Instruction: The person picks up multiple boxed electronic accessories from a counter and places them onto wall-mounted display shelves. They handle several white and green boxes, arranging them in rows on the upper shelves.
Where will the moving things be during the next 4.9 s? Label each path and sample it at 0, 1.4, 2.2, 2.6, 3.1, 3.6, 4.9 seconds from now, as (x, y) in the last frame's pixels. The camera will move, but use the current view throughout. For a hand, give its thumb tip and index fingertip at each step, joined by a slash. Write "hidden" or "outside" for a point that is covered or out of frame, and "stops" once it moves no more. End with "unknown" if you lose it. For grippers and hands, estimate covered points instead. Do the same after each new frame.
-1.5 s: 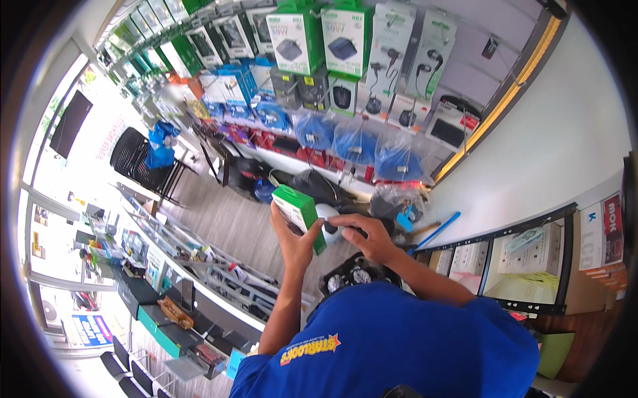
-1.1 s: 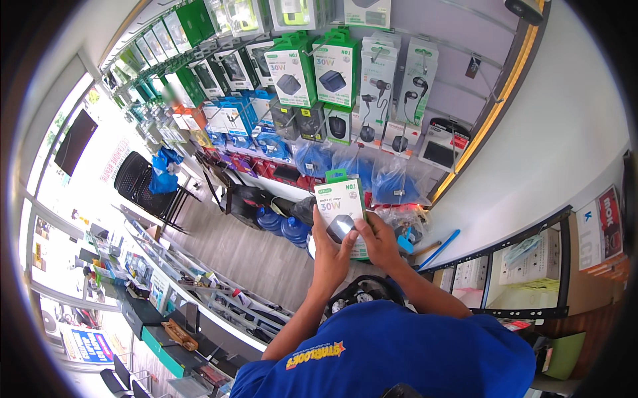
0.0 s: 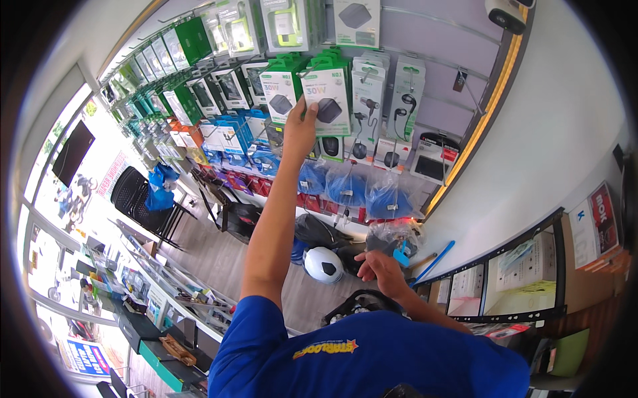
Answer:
white and green 30W charger box: (279, 96) (275, 106) (278, 105) (278, 107) (246, 123) (219, 140) (373, 274)
white and green 30W charger box: hidden hidden hidden hidden (271, 107) (247, 131) (353, 272)
white and green 30W charger box: hidden hidden hidden hidden (284, 109) (266, 121) (326, 258)
left hand: (310, 103)/(303, 91) (263, 87)/(275, 84) (271, 92)/(279, 86) (269, 95)/(275, 83) (233, 101)/(247, 97) (200, 115)/(220, 107) (323, 268)/(309, 249)
right hand: (372, 255)/(359, 260) (385, 269)/(371, 274) (382, 268)/(369, 272) (377, 269)/(364, 272) (355, 268)/(347, 271) (261, 153)/(285, 110) (388, 265)/(361, 257)

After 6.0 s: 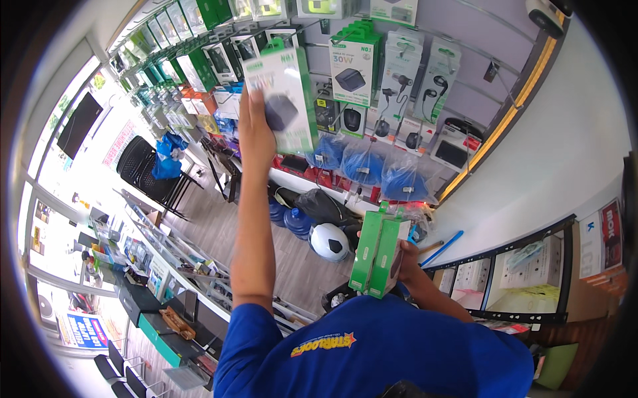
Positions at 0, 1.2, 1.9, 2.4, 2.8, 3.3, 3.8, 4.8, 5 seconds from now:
white and green 30W charger box: (389, 256) (396, 258) (391, 239) (360, 244) (370, 249) (385, 251) (385, 250) (342, 223) (296, 143)
white and green 30W charger box: (367, 251) (375, 249) (366, 230) (309, 231) (300, 200) (277, 87) (294, 71) (313, 61) (313, 61)
white and green 30W charger box: (280, 100) (286, 80) (317, 56) (317, 56) (317, 56) (317, 56) hidden hidden hidden
left hand: (256, 98)/(259, 90) (274, 68)/(274, 64) (313, 137)/(315, 130) (310, 237)/(301, 220) (283, 185)/(261, 159) (259, 61)/(252, 45) (283, 50)/(278, 42) (338, 220)/(310, 191) (283, 135)/(263, 109)
right hand: (402, 243)/(372, 230) (412, 245)/(388, 237) (404, 227)/(382, 219) (369, 235)/(352, 226) (379, 239)/(364, 229) (394, 240)/(380, 233) (396, 241)/(380, 233) (359, 212)/(350, 196) (376, 207)/(361, 190)

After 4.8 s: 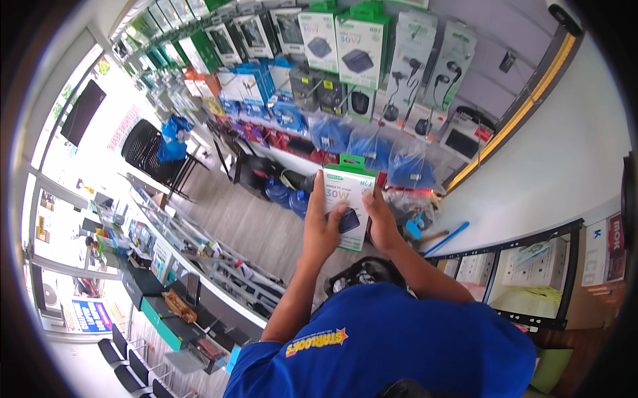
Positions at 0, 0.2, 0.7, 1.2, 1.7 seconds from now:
white and green 30W charger box: (346, 206) (299, 122) (285, 70) (279, 67) (313, 40)
left hand: (342, 203)/(314, 171) (286, 113)/(265, 87) (274, 51)/(257, 35) (268, 47)/(253, 32) (303, 32)/(293, 38)
right hand: (363, 195)/(355, 178) (381, 190)/(367, 172) (389, 208)/(374, 198) (385, 212)/(371, 204) (389, 212)/(373, 206)

